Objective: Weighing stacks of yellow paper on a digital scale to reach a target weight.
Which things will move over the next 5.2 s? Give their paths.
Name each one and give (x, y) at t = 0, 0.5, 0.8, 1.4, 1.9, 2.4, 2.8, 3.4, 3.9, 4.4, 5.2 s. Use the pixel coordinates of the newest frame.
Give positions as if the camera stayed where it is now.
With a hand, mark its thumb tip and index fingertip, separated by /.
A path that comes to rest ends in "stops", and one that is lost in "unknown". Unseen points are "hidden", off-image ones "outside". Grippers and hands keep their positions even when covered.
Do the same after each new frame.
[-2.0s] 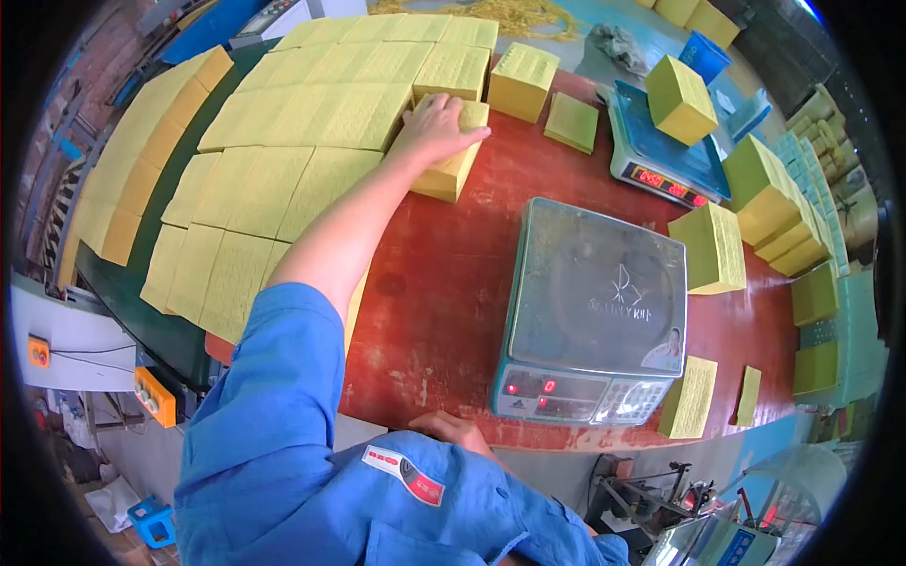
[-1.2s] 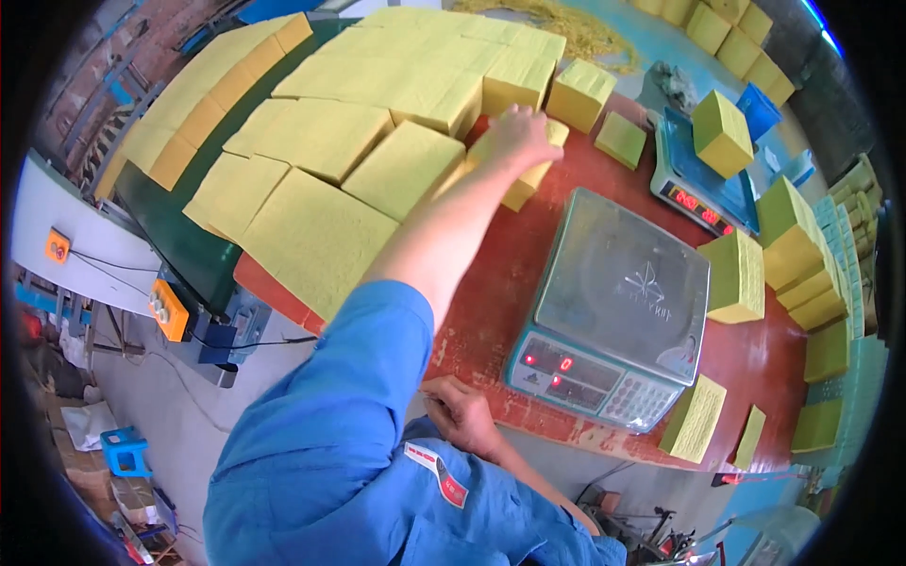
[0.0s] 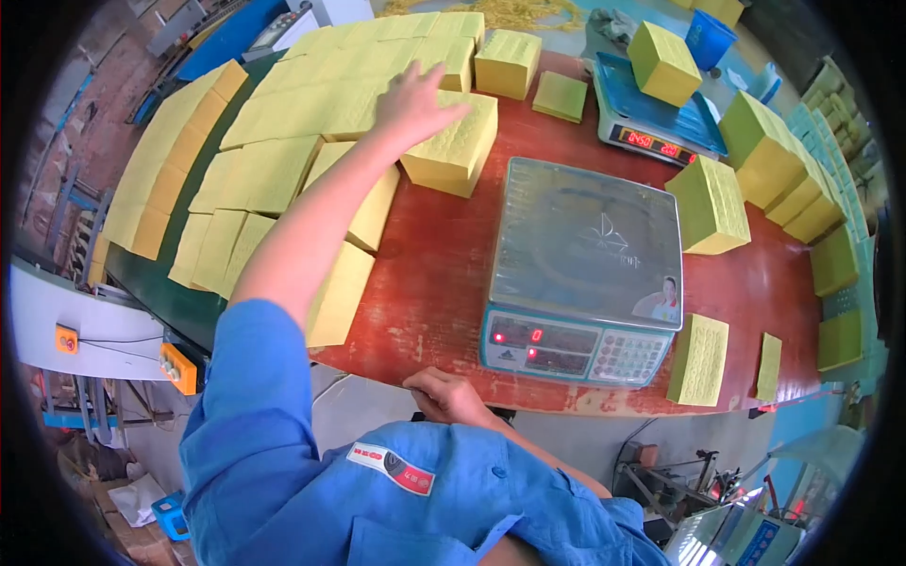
stack of yellow paper: (453, 143) (438, 241) (404, 377) (615, 240) (616, 249) (614, 222) stops
stack of yellow paper: (447, 62) (447, 62) (447, 62) (447, 62) (447, 62) (447, 62) (447, 62) (446, 82) (452, 104) (431, 253) (403, 375)
left hand: (464, 106)/(438, 67) (448, 260)/(433, 195) (414, 395)/(385, 337) (554, 227)/(582, 214) (591, 259)/(602, 223) (480, 205)/(490, 180) (433, 63)/(433, 63) (465, 54)/(453, 47) (473, 75)/(458, 70) (448, 220)/(435, 189) (337, 403)/(375, 379)
right hand: (418, 394)/(412, 384) (435, 426)/(427, 423) (437, 418)/(417, 399) (650, 284)/(656, 246) (588, 168)/(590, 161) (551, 290)/(545, 260) (411, 389)/(404, 369) (412, 367)/(410, 349) (407, 383)/(406, 363) (448, 392)/(436, 383) (407, 354)/(417, 296)

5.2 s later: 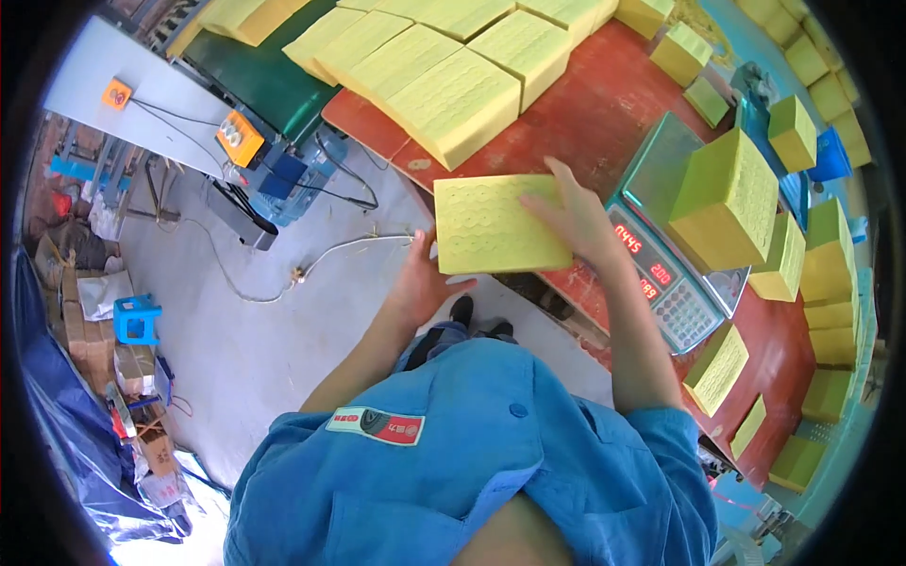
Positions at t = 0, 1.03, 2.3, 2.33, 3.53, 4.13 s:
stack of yellow paper: (503, 224) (472, 248) (779, 180) (778, 181) (769, 182) (769, 182)
left hand: (410, 226)/(452, 226) (431, 262)/(449, 247) (788, 140)/(754, 144) (787, 138)/(753, 143) (551, 201)/(570, 206) (563, 245)/(575, 248)
right hand: (523, 203)/(547, 164) (543, 277)/(548, 264) (785, 200)/(770, 186) (784, 200)/(769, 187) (694, 365)/(690, 336) (655, 381)/(654, 363)

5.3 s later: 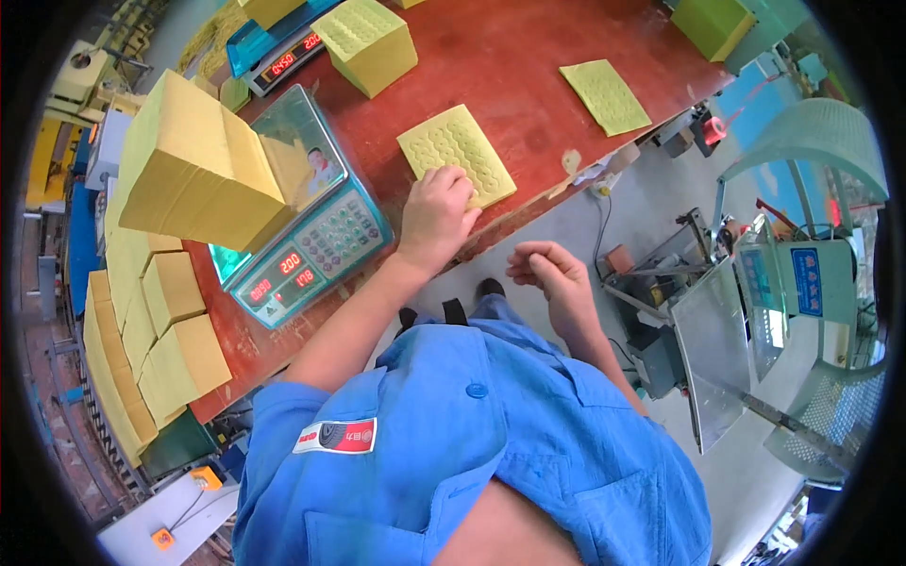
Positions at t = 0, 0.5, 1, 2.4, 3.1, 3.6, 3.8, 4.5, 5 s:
stack of yellow paper: (252, 191) (252, 191) (252, 191) (252, 191) (252, 191) (252, 191) (253, 208) (262, 241) (427, 106)
stack of yellow paper: (177, 158) (177, 158) (177, 158) (177, 158) (177, 158) (177, 158) (183, 160) (192, 211) (316, 80)
thin bunch of yellow paper sheets: (456, 156) (478, 195) (317, 172) (143, 143) (143, 143) (143, 143) (147, 140) (160, 198) (258, 73)
left hand: (475, 211)/(469, 197) (480, 251)/(475, 242) (293, 236)/(308, 240) (129, 234)/(149, 250) (211, 357)/(234, 366) (117, 222)/(164, 195) (127, 164)/(172, 142) (137, 201)/(174, 187) (228, 101)/(275, 90)
right hand: (532, 259)/(516, 251) (536, 214)/(521, 205) (411, 183)/(395, 167) (194, 104)/(191, 94) (287, 204)/(275, 206) (269, 133)/(267, 127) (253, 139)/(254, 135) (306, 243)/(297, 246) (463, 109)/(440, 108)

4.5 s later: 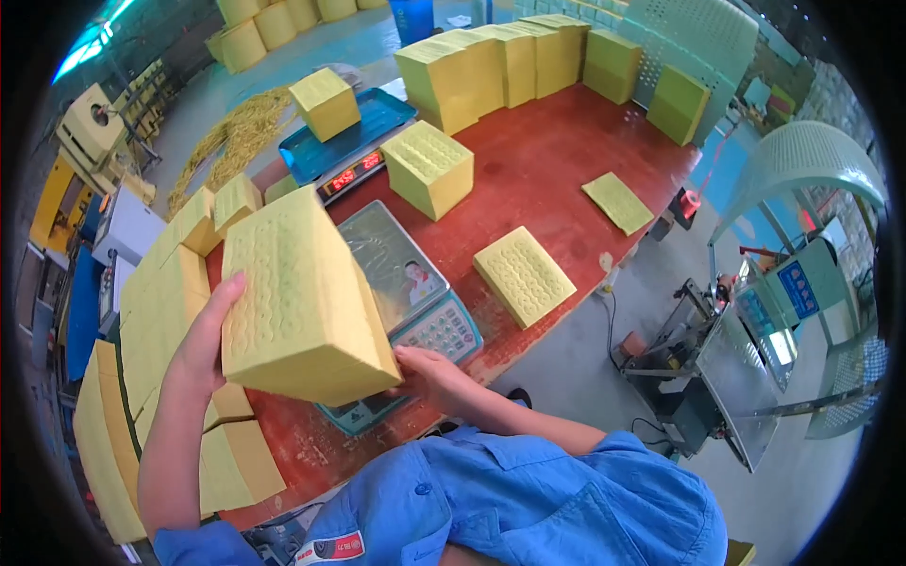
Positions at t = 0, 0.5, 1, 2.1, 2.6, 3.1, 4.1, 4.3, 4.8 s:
stack of yellow paper: (354, 347) (516, 217) (614, 130) (605, 95) (592, 84) stops
stack of yellow paper: (297, 304) (465, 183) (590, 90) (596, 59) stops
thin bunch of yellow paper sheets: (273, 280) (426, 182) (591, 80) (599, 43) hidden hidden hidden hidden hidden
stack of yellow paper: (236, 204) (236, 204) (236, 204) (236, 204) (236, 204) (236, 204) (246, 210) (247, 232) (271, 370)
left hand: (232, 278)/(266, 278) (375, 200)/(398, 201) (584, 82)/(583, 94) (605, 79)/(607, 52) (604, 109)/(594, 75) (346, 452)/(316, 436) (227, 221)/(221, 225) (226, 239)/(235, 245) (258, 392)/(256, 378)
right hand: (399, 350)/(380, 355) (533, 229)/(508, 229) (619, 121)/(606, 122) (595, 122)/(600, 120) (604, 119)/(598, 106) (386, 392)/(356, 379) (225, 189)/(233, 179) (233, 212)/(247, 203) (243, 356)/(254, 337)

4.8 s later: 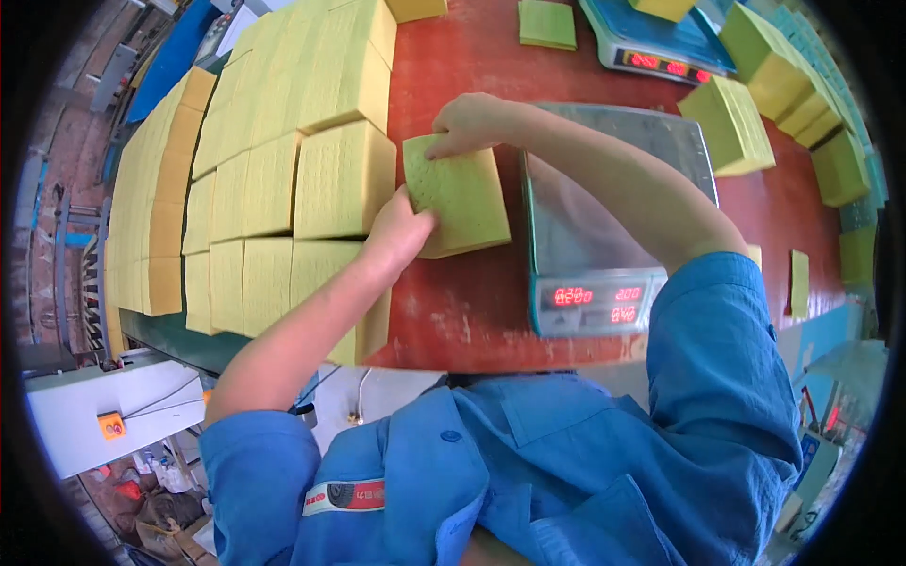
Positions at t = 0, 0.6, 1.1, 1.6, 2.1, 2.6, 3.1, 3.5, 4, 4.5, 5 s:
stack of yellow paper: (456, 195) (456, 328) (480, 382) (653, 175) (655, 195) (669, 179) stops
stack of yellow paper: (416, 8) (416, 8) (416, 8) (416, 8) (416, 8) (416, 8) outside (448, 14) (469, 140) (453, 275) (459, 297)
left hand: (435, 217)/(429, 195) (443, 332)/(424, 296) (429, 373)/(459, 342) (607, 187)/(609, 174) (665, 266)/(673, 215) (486, 190)/(475, 125) (401, 190)/(387, 140) (391, 182)/(369, 138) (376, 136)/(362, 113) (415, 386)/(439, 380) (444, 383)/(467, 338)
right hand: (431, 161)/(450, 143) (531, 364)/(527, 358) (545, 415)/(529, 382) (704, 156)/(685, 132) (644, 126)/(638, 108) (568, 34)/(557, 15) outside outside (425, 98)/(437, 95) (425, 237)/(437, 219) (460, 270)/(480, 252)

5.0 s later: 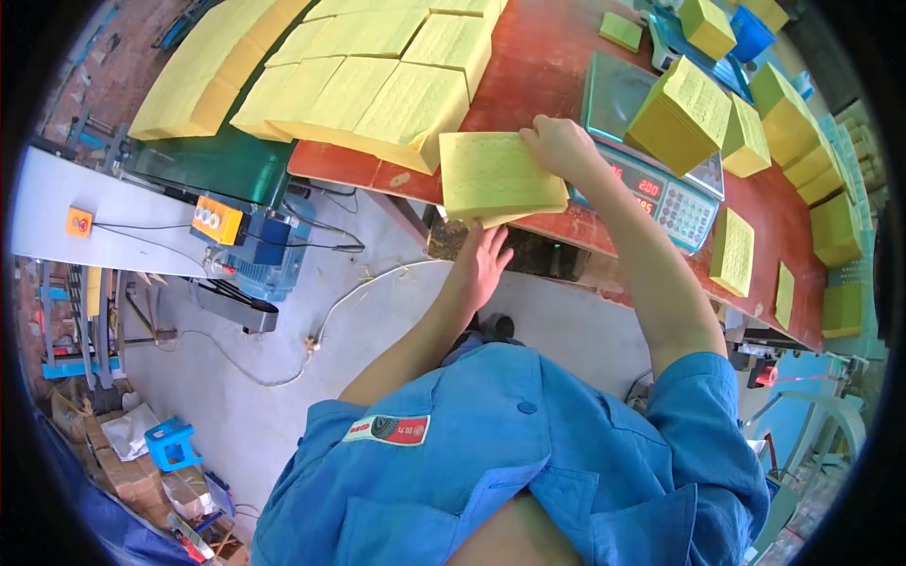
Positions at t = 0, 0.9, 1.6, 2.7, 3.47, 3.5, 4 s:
stack of yellow paper: (501, 177) (480, 218) (528, 161) (528, 184) (639, 102) (657, 89) (720, 70)
left hand: (474, 226)/(495, 216) (461, 215)/(463, 195) (481, 171)/(472, 118) (509, 159)/(510, 123) (588, 47)/(610, 61) (611, 30)/(631, 52) (721, 25)/(708, 40)
right hand: (524, 132)/(538, 135) (534, 217)/(539, 217) (566, 204)/(560, 163) (573, 206)/(552, 191) (695, 153)/(650, 129) (713, 147)/(672, 123) (749, 101)/(731, 99)

